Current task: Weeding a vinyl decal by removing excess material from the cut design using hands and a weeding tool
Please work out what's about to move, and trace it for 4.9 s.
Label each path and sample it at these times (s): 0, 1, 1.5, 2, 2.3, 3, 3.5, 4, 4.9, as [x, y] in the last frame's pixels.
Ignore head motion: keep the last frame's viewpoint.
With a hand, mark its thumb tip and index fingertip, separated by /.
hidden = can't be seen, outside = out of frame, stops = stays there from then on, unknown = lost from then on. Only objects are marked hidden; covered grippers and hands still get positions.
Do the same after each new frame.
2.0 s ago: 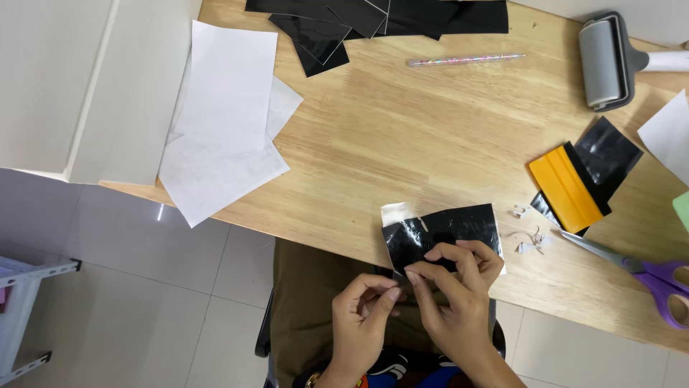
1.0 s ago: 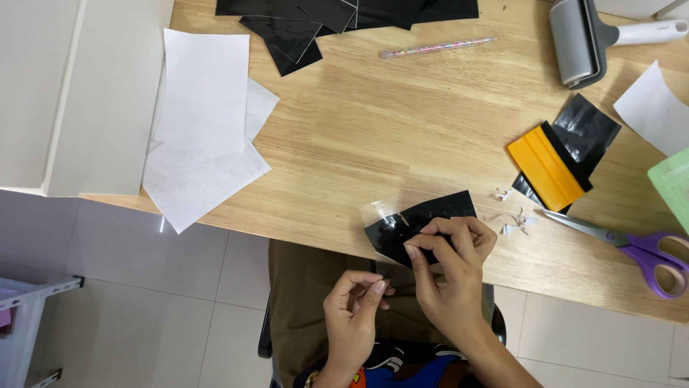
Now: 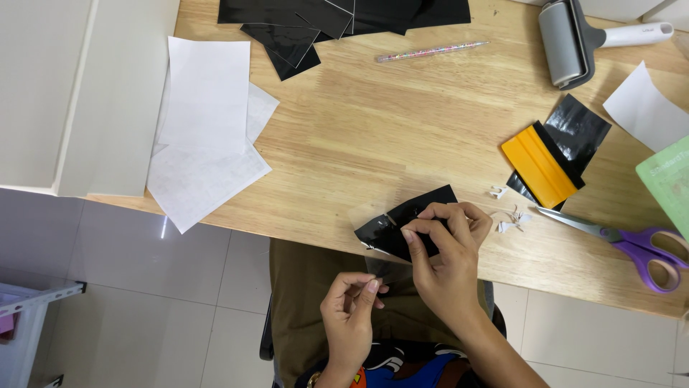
left hand: [375, 281]/[376, 282] [375, 282]/[376, 282] [375, 282]/[376, 283] [374, 282]/[375, 282] [375, 284]/[377, 285] [377, 282]/[377, 279] [379, 283]/[380, 281] [381, 289]/[372, 263] [380, 289]/[377, 271]
right hand: [407, 227]/[405, 231] [419, 217]/[417, 220] [428, 212]/[423, 214] [431, 209]/[429, 212] [434, 211]/[429, 213] [411, 232]/[408, 234] [393, 254]/[392, 254] [412, 237]/[409, 237] [436, 217]/[430, 223]

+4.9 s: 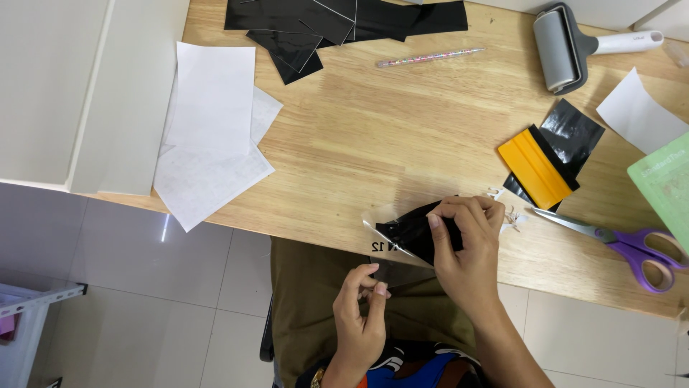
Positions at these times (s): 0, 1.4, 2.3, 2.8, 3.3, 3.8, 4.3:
black vinyl decal on clear backing: [411, 237] [410, 236] [409, 239] [397, 266] [397, 261] [413, 255] [413, 260]
left hand: [381, 287]/[378, 268] [381, 283]/[393, 234] [375, 281]/[389, 235] [361, 301]/[345, 242] [384, 278]/[369, 244] [397, 278]/[391, 249] [402, 279]/[386, 244]
right hand: [436, 214]/[430, 220] [417, 240]/[438, 236] [427, 231]/[443, 233] [402, 264]/[432, 263] [411, 250]/[433, 259] [401, 258]/[409, 255] [423, 245]/[427, 248]

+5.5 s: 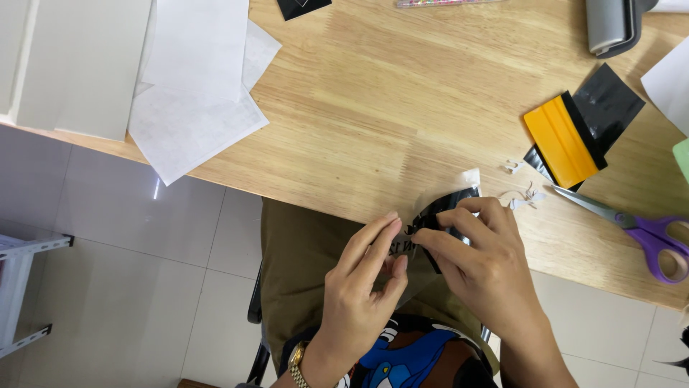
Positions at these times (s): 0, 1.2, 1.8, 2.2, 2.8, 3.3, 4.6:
black vinyl decal on clear backing: [425, 228] [427, 246] [430, 241] [429, 241] [430, 245] [427, 244] [421, 239]
left hand: [402, 253]/[401, 222] [401, 256]/[391, 217] [396, 252]/[386, 212] [394, 251]/[384, 210] [387, 255]/[379, 214] [385, 254]/[375, 214] [369, 248]/[360, 211]
right hand: [431, 230]/[418, 236] [458, 227]/[455, 228] [466, 220]/[463, 217] [465, 231]/[472, 214] [477, 236]/[485, 216] [485, 236]/[497, 216] [511, 235]/[525, 215]

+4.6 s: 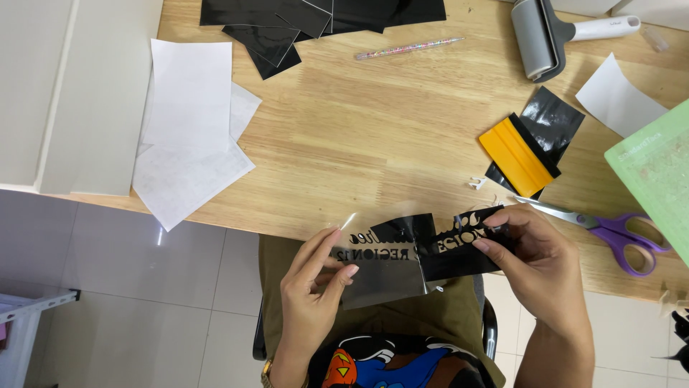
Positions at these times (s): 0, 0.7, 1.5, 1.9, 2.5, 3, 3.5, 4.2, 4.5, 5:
black vinyl decal on clear backing: [398, 254] [395, 253] [396, 254] [397, 253] [399, 254] [399, 238] [406, 250] [417, 246] [445, 213] [436, 222]
left hand: [352, 267]/[340, 234] [345, 265]/[335, 232] [347, 263]/[335, 230] [346, 262]/[336, 228] [350, 262]/[340, 227] [382, 276]/[338, 212] [380, 281]/[351, 214] [393, 282]/[365, 212] [418, 244]/[389, 181] [401, 248]/[389, 224]
right hand: [480, 243]/[489, 223] [490, 242]/[500, 222] [499, 240]/[511, 220] [503, 240]/[516, 220] [500, 245]/[523, 213] [492, 241]/[519, 217] [509, 242]/[535, 218] [504, 238]/[611, 181] [539, 241]/[566, 234] [473, 240]/[515, 215]

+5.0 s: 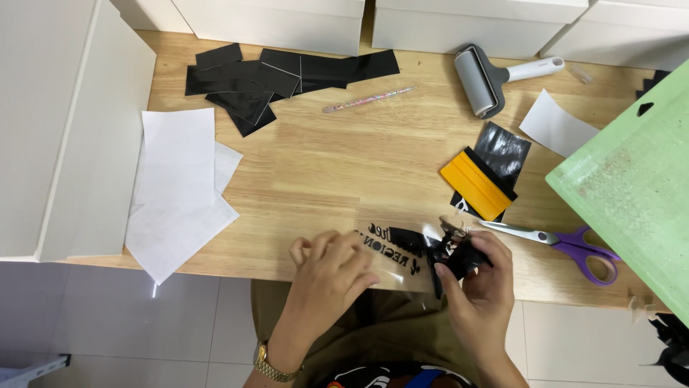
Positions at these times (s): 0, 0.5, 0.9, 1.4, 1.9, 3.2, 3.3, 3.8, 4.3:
black vinyl decal on clear backing: [407, 253] [406, 245] [403, 239] [403, 242] [410, 234] [417, 229] [417, 229] [420, 230] [424, 227]
left hand: [379, 281]/[366, 259] [363, 275]/[355, 270] [429, 302]/[440, 278] [426, 312]/[439, 284] [422, 313]/[435, 286] [413, 314]/[426, 293] [411, 316]/[424, 295] [400, 312]/[428, 286] [395, 307]/[420, 285]
right hand: [442, 267]/[474, 241] [431, 265]/[486, 230] [448, 247]/[488, 216] [471, 239]/[493, 216] [474, 229]/[483, 211] [477, 212]/[496, 193] [476, 214]/[497, 193] [471, 217]/[490, 193] [469, 219]/[480, 193]

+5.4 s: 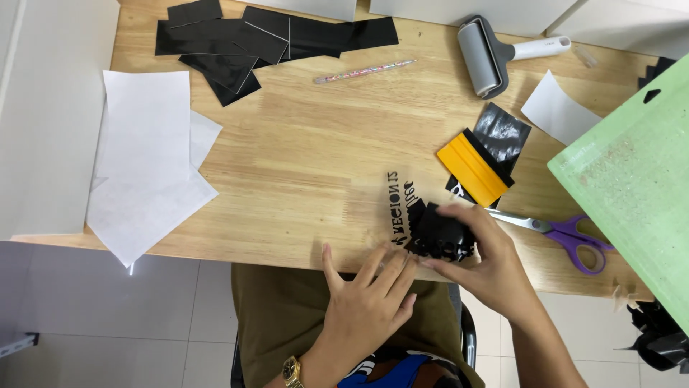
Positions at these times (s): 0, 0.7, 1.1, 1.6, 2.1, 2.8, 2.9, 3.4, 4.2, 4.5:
black vinyl decal on clear backing: [411, 218] [411, 219] [407, 214] [407, 213] [405, 213] [405, 213] [401, 210] stops
left hand: [412, 290]/[412, 260] [416, 285]/[416, 242] [416, 285]/[415, 254] [416, 284]/[413, 255] [413, 282]/[409, 251] [409, 278]/[410, 245] [408, 277]/[408, 246] stops
right hand: [426, 263]/[440, 211] [464, 226]/[467, 233] [483, 230]/[451, 224] [446, 241]/[424, 239] [432, 247]/[418, 236] [436, 242]/[425, 240] [436, 244]/[424, 233] [428, 241]/[416, 235] [422, 235]/[421, 232] [430, 237]/[426, 236]

